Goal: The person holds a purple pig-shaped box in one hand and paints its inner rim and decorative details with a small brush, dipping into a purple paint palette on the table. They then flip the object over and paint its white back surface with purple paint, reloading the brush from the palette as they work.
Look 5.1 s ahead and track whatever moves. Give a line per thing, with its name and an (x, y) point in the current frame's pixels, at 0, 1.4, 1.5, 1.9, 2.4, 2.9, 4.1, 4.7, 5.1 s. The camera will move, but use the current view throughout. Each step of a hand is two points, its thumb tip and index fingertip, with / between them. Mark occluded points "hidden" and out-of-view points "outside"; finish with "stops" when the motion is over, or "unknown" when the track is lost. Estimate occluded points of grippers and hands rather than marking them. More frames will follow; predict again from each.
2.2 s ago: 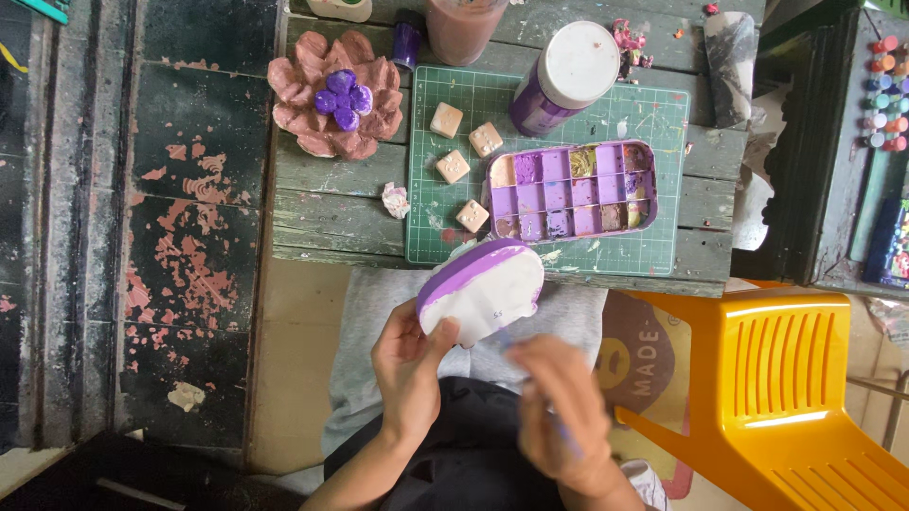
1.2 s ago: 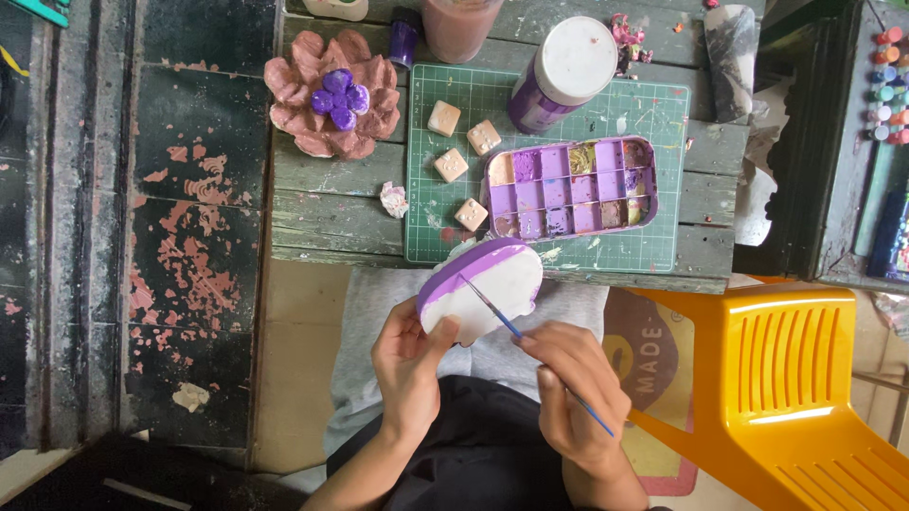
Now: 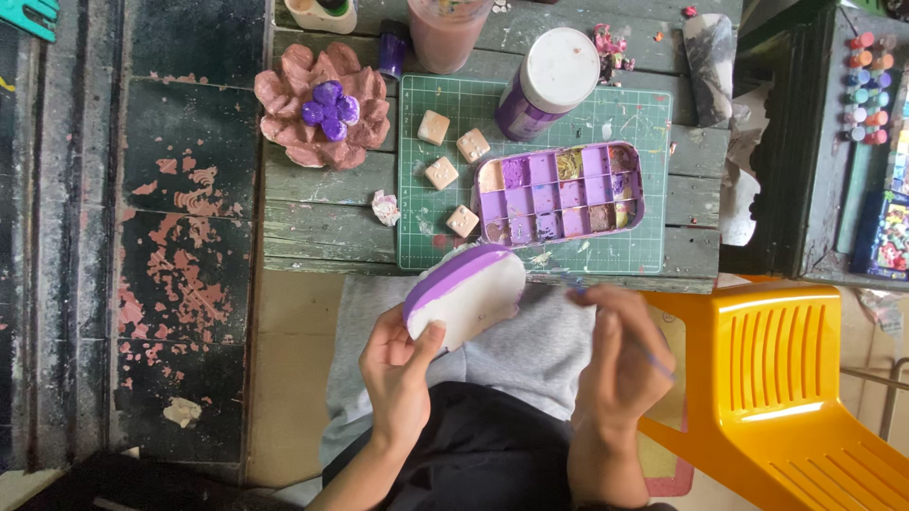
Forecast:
small blue paintbrush: (611, 319) (532, 369) (535, 361) (506, 373) (504, 371) (574, 335) (527, 358) (522, 365) (566, 340)
right hand: (609, 304)/(590, 295) (540, 367)/(530, 358) (547, 347)/(539, 342) (517, 366)/(505, 359) (512, 359)/(509, 350) (572, 332)/(559, 324) (544, 342)/(533, 335) (531, 354)/(523, 343) (561, 334)/(554, 328)

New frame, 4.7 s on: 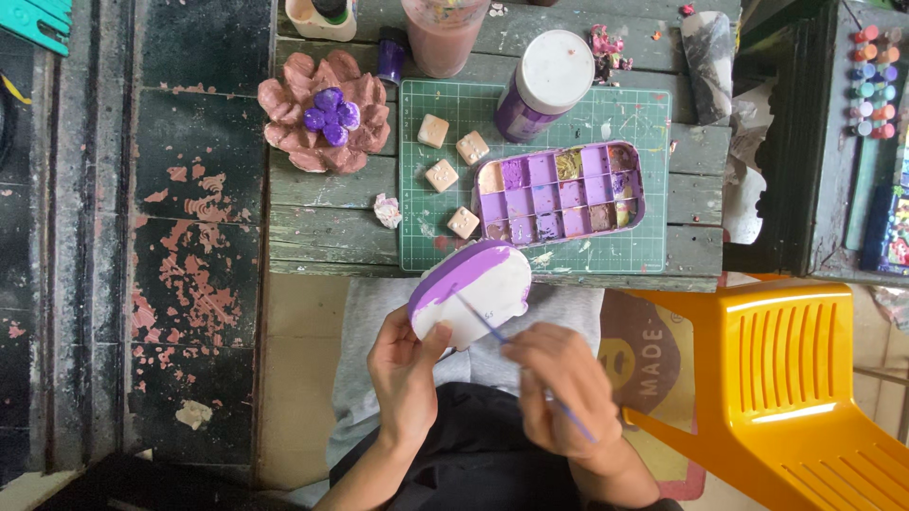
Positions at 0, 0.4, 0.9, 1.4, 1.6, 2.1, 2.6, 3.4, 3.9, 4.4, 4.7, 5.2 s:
purple and white pig-shaped box: (470, 292) (470, 292) (473, 290) (485, 294) (483, 303) (449, 322) (454, 308) (477, 296) stops
small blue paintbrush: (524, 365) (567, 339) (511, 377) (605, 340) (652, 308) (561, 237) (584, 240) (567, 330) (544, 380) (527, 374) (570, 351) (533, 378)
left hand: (442, 329)/(430, 306) (441, 329)/(428, 306) (443, 328)/(431, 305) (456, 330)/(442, 305) (452, 335)/(438, 308) (421, 354)/(404, 328) (423, 341)/(411, 315) (446, 328)/(435, 304) stops
right hand: (533, 354)/(525, 343) (563, 333)/(555, 327) (526, 366)/(523, 360) (610, 340)/(601, 327) (646, 302)/(640, 286) (560, 241)/(554, 219) (588, 238)/(576, 231) (581, 324)/(565, 315) (536, 385)/(533, 363) (534, 375)/(533, 358) (574, 350)/(569, 336) (537, 373)/(539, 359)

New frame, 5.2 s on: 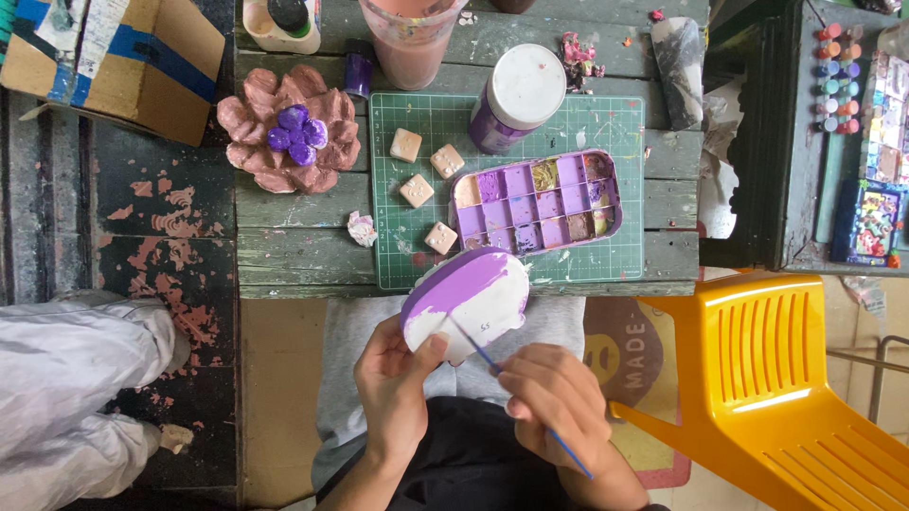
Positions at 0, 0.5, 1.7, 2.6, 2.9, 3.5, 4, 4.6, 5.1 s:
purple and white pig-shaped box: (464, 302) (464, 304) (455, 301) (453, 302) (450, 303) (442, 305) (419, 319) (459, 286) (462, 282)
small blue paintbrush: (518, 393) (553, 393) (545, 375) (525, 378) (548, 364) (625, 340) (548, 246) (553, 360) (562, 361)
left hand: (435, 339)/(423, 316) (433, 344)/(421, 319) (427, 341)/(412, 316) (424, 339)/(410, 314) (424, 342)/(407, 317) (414, 345)/(398, 324) (387, 361)/(369, 331) (426, 331)/(406, 305) (432, 329)/(411, 299)
right hand: (522, 390)/(524, 372) (540, 377)/(536, 359) (538, 367)/(528, 359) (535, 368)/(528, 361) (544, 357)/(536, 354) (594, 314)/(579, 308) (550, 236)/(540, 233) (574, 398)/(552, 375) (542, 346)/(543, 348)

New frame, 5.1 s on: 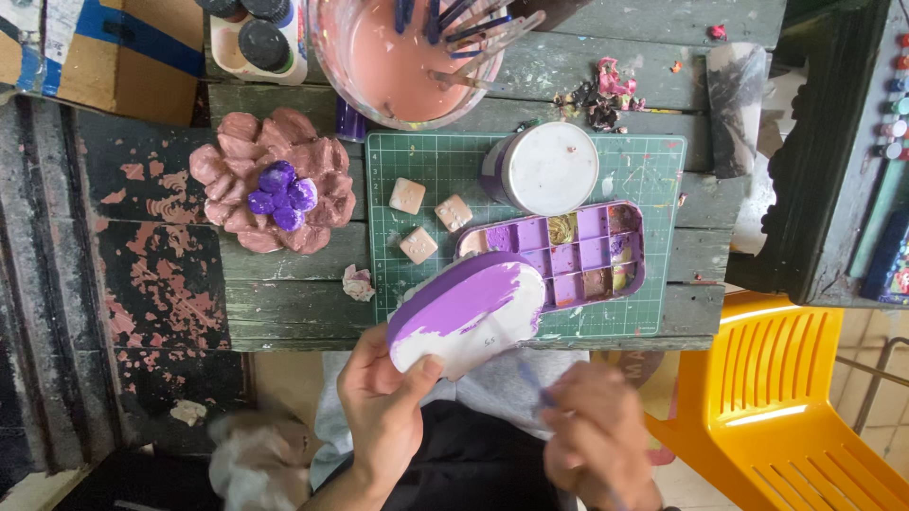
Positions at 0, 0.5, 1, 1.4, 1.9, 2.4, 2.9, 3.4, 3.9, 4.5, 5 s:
purple and white pig-shaped box: (466, 314) (462, 311) (460, 315) (461, 317) (461, 320) (457, 319) (453, 318) (453, 322) (449, 326) stops
small blue paintbrush: (565, 426) (518, 431) (619, 403) (604, 425) (574, 446) (544, 452) (597, 410) (524, 459) (595, 425) (584, 434) (598, 421)
left hand: (433, 365)/(412, 328) (430, 358)/(409, 328) (430, 361)/(410, 327) (430, 365)/(410, 331) (428, 368)/(408, 331) (426, 367)/(404, 329) (421, 366)/(402, 330) (424, 367)/(403, 334) (420, 372)/(403, 338) stops
right hand: (546, 413)/(546, 402) (505, 456)/(509, 422) (621, 416)/(615, 379) (595, 413)/(571, 385) (544, 427)/(545, 426) (520, 442)/(522, 428) (601, 398)/(593, 391) (500, 464)/(508, 438) (594, 420)/(580, 396) (575, 433)/(568, 404) (591, 406)/(581, 388)

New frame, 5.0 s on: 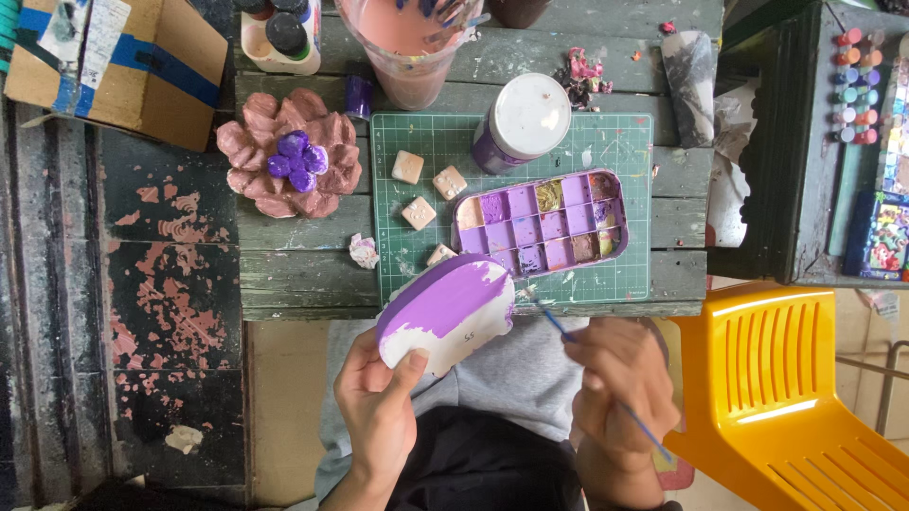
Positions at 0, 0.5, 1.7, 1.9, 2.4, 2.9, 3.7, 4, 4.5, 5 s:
small blue paintbrush: (595, 370) (605, 358) (592, 367) (593, 357) (594, 355) (556, 376) (582, 356) (601, 357) (559, 371) (574, 354)
right hand: (587, 355)/(577, 344) (597, 342)/(589, 334) (586, 354)/(573, 337) (585, 352)/(578, 336) (594, 345)/(577, 333) (551, 367)/(550, 352) (592, 356)/(580, 334) (605, 350)/(589, 332) (551, 358)/(551, 345) (563, 348)/(562, 331)

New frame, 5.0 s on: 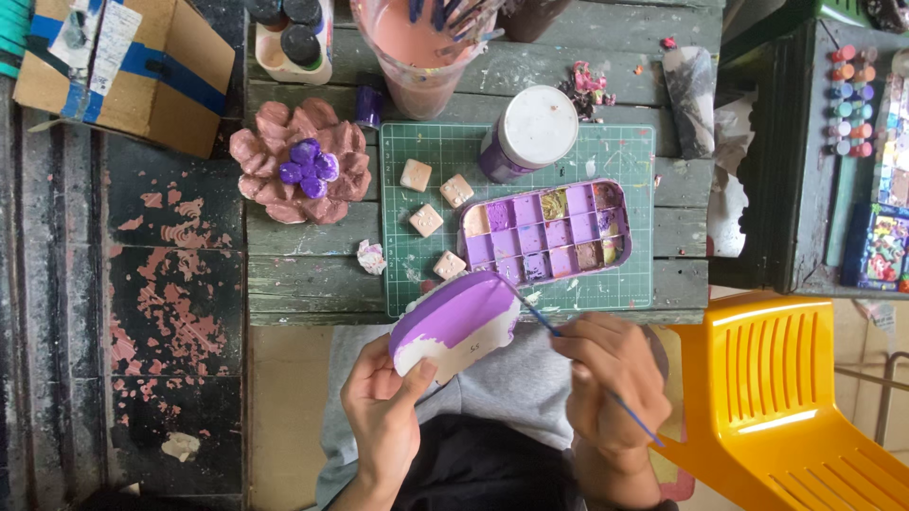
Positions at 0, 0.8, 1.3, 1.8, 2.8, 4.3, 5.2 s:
small blue paintbrush: (579, 361) (562, 252) (556, 249) (559, 255) (585, 348) (575, 367) (569, 364)
left hand: (428, 366)/(408, 335) (415, 357)/(400, 332) stops
right hand: (569, 355)/(567, 338) (564, 243)/(557, 241) (557, 240)/(547, 239) (559, 249)/(551, 246) (589, 338)/(576, 326) (571, 343)/(565, 339) (557, 345)/(555, 337)

